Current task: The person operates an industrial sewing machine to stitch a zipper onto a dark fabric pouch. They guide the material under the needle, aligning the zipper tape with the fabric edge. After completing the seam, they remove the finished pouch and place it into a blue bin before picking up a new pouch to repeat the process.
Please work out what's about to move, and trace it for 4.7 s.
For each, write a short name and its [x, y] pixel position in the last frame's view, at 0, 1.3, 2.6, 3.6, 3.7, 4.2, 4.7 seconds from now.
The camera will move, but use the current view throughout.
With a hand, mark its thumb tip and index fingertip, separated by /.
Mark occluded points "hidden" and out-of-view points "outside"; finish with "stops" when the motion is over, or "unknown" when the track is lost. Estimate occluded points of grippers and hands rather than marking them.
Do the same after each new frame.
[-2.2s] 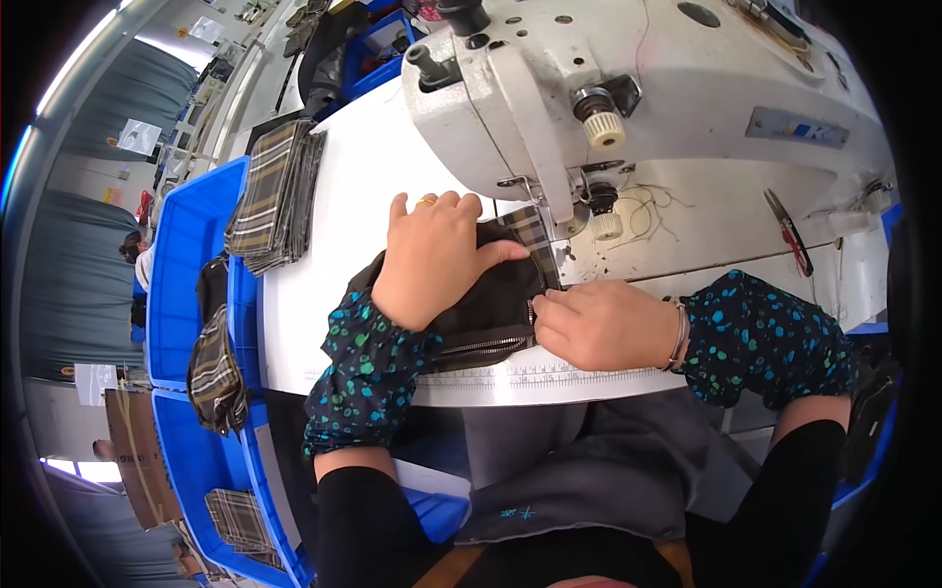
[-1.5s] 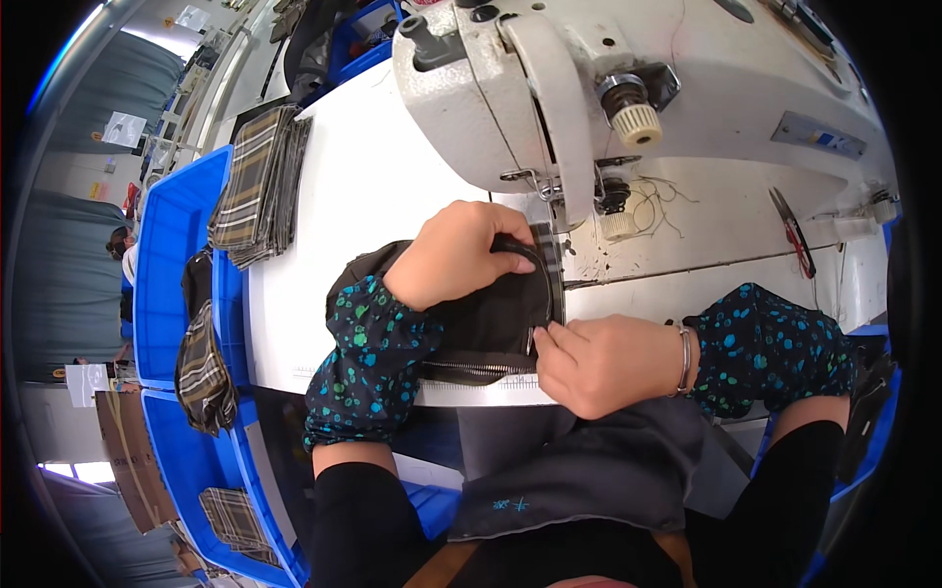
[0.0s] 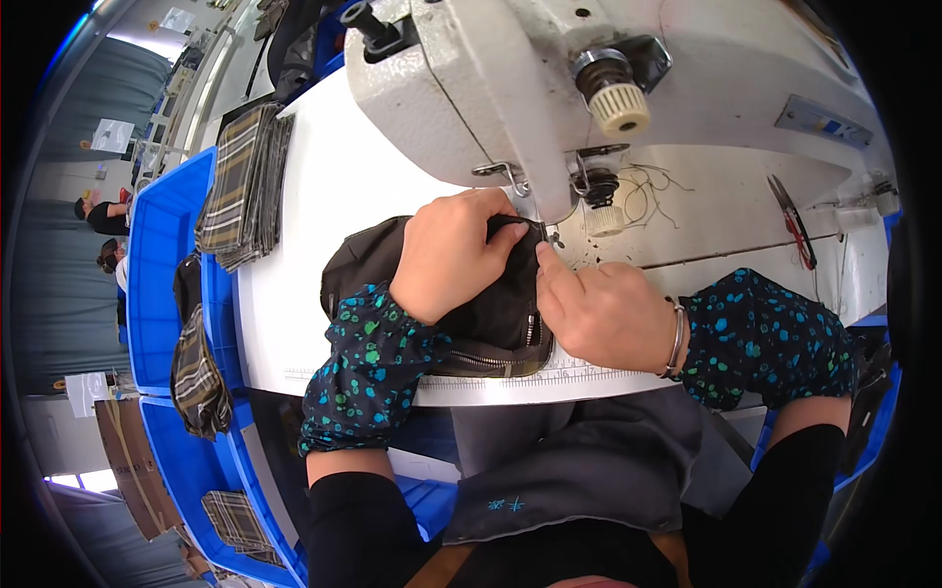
dark zippered fabric pouch with plaid panel: [449, 306] [441, 279] [440, 248] [436, 250] [437, 242] [434, 230] [434, 234]
left hand: [515, 230]/[504, 221] [516, 195]/[502, 178] [528, 296]/[539, 263] [535, 298]/[547, 272] [538, 285]/[543, 261] [527, 257]/[533, 240] [528, 276]/[545, 253]
right hand: [555, 305]/[564, 287] [574, 267]/[564, 240] [574, 338]/[569, 309] [576, 321]/[584, 316] [574, 311]/[582, 306] [566, 289]/[571, 277] [566, 305]/[572, 296]

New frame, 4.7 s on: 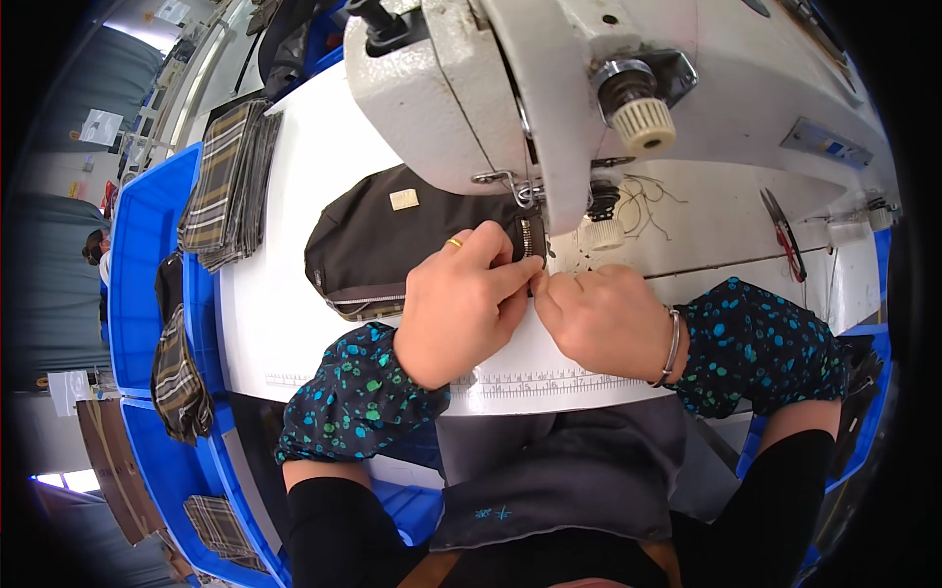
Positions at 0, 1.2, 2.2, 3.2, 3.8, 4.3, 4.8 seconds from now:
dark zippered fabric pouch with plaid panel: [422, 238] [409, 222] [421, 256] [417, 256] [433, 295] [471, 333] [469, 330]
left hand: [517, 283]/[536, 260] [501, 252]/[523, 228] [503, 249]/[499, 219] [499, 268]/[499, 257] [501, 257]/[517, 227] [517, 252]/[507, 231] [470, 231]/[449, 250]
right hand: [555, 312]/[562, 304] [556, 271]/[557, 259] [557, 261]/[559, 256] [558, 274]/[556, 266] [556, 269]/[557, 262] [559, 261]/[565, 258] [535, 295]/[537, 285]

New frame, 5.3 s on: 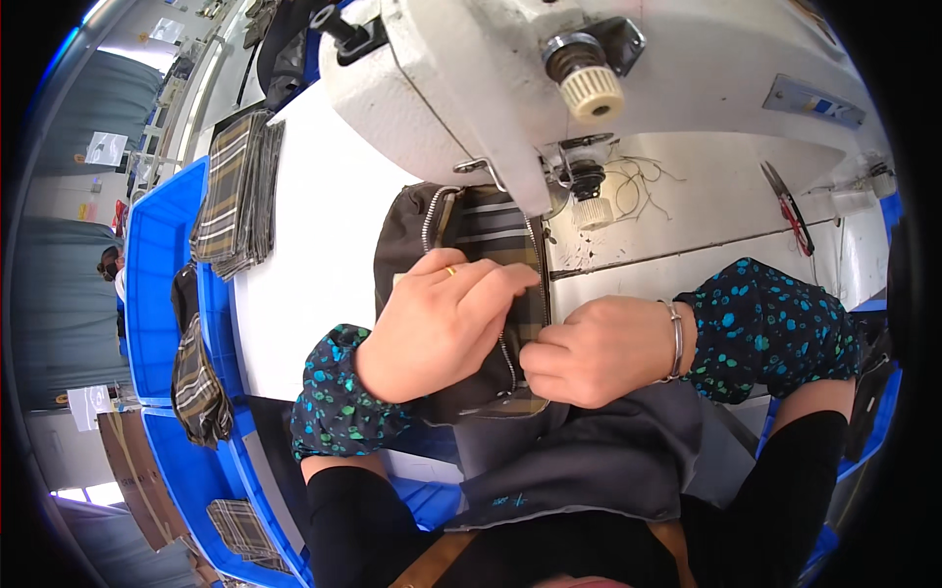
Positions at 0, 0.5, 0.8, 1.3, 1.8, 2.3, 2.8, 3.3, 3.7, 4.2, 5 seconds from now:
dark zippered fabric pouch with plaid panel: [464, 301] [468, 298] [462, 293] [468, 294] [458, 259] [462, 251] [457, 232] [448, 208] [453, 207] [447, 202] [447, 213]
left hand: [506, 310]/[525, 286] [509, 320]/[534, 281] [497, 313]/[525, 280] [517, 325]/[545, 290] [510, 255]/[537, 227] [515, 286]/[536, 260] [519, 257]/[538, 241] [511, 229]/[522, 205] [473, 215]/[479, 205] [486, 248]/[511, 230] [496, 262]/[518, 243]
right hand: [559, 376]/[568, 367] [575, 385]/[581, 372] [567, 348]/[568, 329] [568, 376]/[562, 347] [560, 314]/[560, 285] [570, 336]/[571, 313] [563, 314]/[563, 292] [558, 274]/[549, 253] [553, 253]/[547, 244] [559, 261]/[556, 255] [570, 268]/[579, 265]

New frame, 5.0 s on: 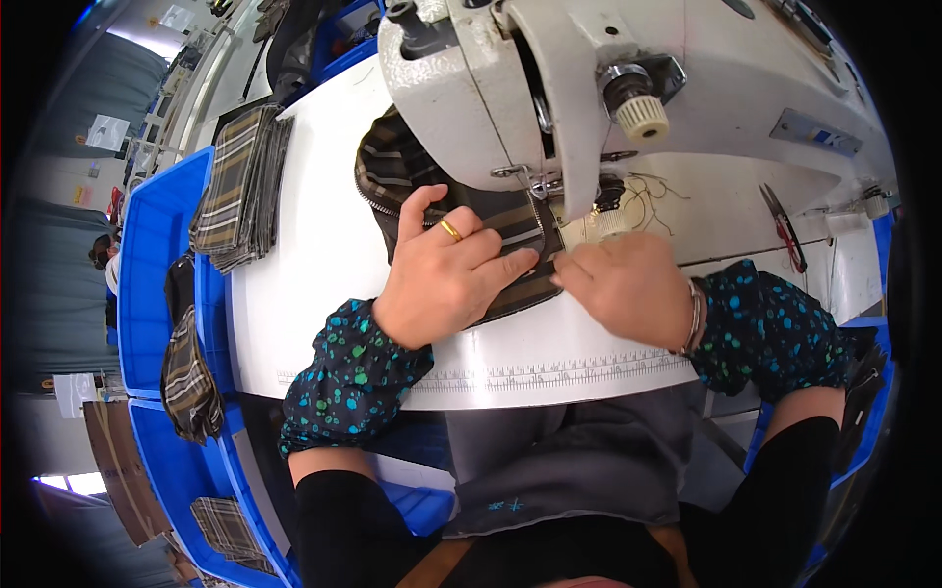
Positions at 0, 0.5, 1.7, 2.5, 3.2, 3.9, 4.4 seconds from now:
dark zippered fabric pouch with plaid panel: [459, 218] [466, 222] [445, 192] [434, 208] [437, 243] [438, 254] [437, 254]
left hand: [504, 268]/[528, 251] [515, 291]/[538, 271] [509, 256]/[532, 219] [517, 245]/[536, 212] [509, 261]/[527, 230] [523, 269]/[534, 226] [526, 261]/[534, 223]
right hand: [575, 278]/[584, 275] [566, 316]/[567, 299] [564, 269]/[544, 238] [565, 261]/[567, 255] [554, 298]/[540, 274] [558, 308]/[551, 292] [561, 296]/[568, 283]

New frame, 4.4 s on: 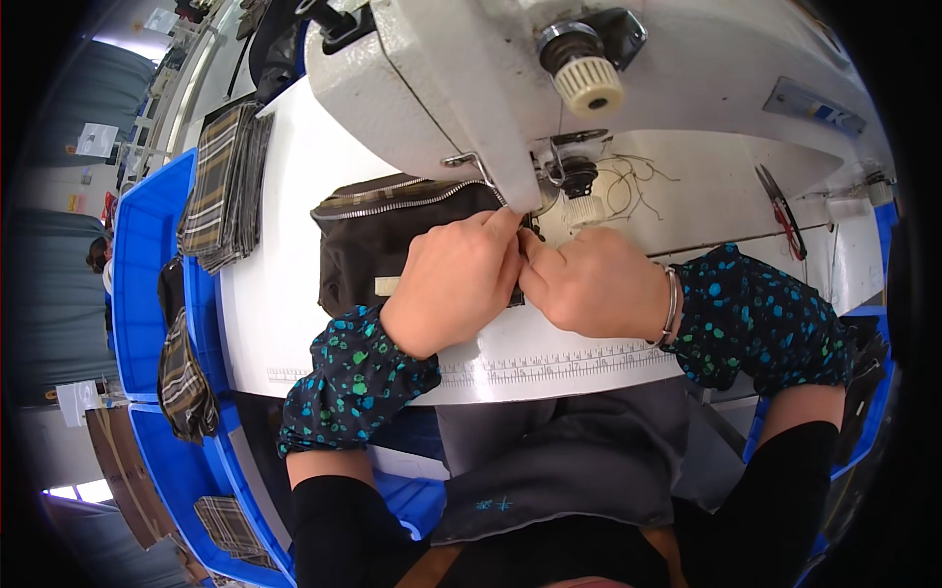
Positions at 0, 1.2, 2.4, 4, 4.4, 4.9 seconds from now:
dark zippered fabric pouch with plaid panel: [415, 247] [415, 233] [406, 214] [400, 207] [398, 203] [455, 299]
left hand: [507, 251]/[515, 211] [500, 246]/[523, 202] [500, 232]/[516, 208] [483, 226]/[510, 192] [472, 219]/[505, 189] [481, 245]/[490, 218]
right hand: [545, 286]/[552, 272] [550, 280]/[542, 255] [542, 273]/[537, 246] [545, 293]/[532, 259] [542, 295]/[532, 263] [530, 293]/[526, 274]

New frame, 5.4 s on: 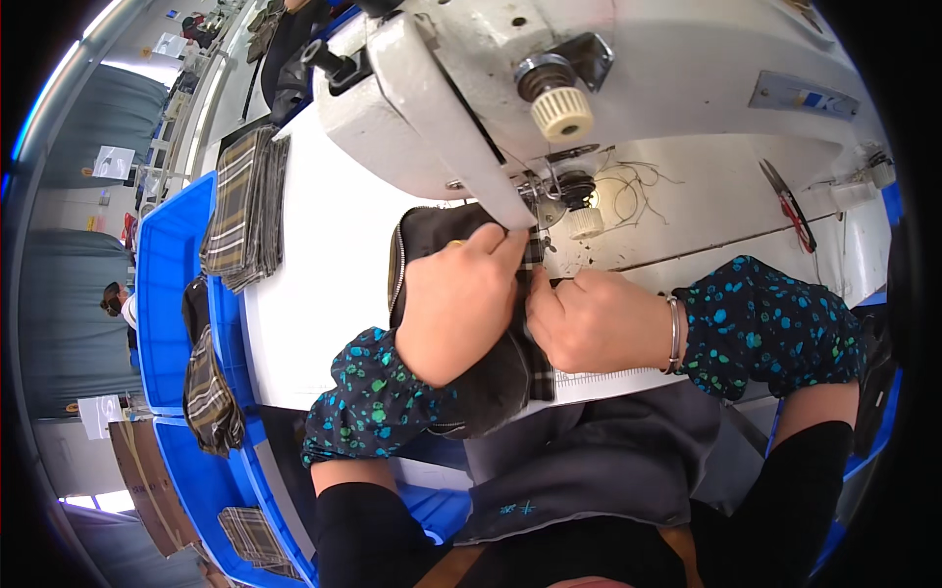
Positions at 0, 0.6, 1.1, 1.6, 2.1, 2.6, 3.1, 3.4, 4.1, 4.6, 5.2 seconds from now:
dark zippered fabric pouch with plaid panel: [471, 316] [480, 319] [474, 304] [473, 301] [475, 301] [479, 303] [478, 304] [474, 304] [460, 254] [451, 222] [450, 220]
left hand: [503, 268]/[520, 234] [527, 275]/[532, 243] [536, 300]/[532, 255] [508, 293]/[509, 258] [520, 410]/[515, 381] [463, 381]/[411, 341] [424, 351]/[403, 316] [523, 348]/[529, 298] [533, 277]/[537, 234] [501, 292]/[526, 256] [507, 299]/[529, 269]
right hand: [555, 325]/[552, 295] [572, 317]/[565, 284] [573, 338]/[563, 302] [569, 317]/[553, 277] [564, 404]/[574, 394] [567, 408]/[585, 397] [577, 411]/[574, 390] [580, 417]/[572, 393] [563, 335]/[572, 323] [561, 284]/[568, 273] [577, 285]/[579, 281]

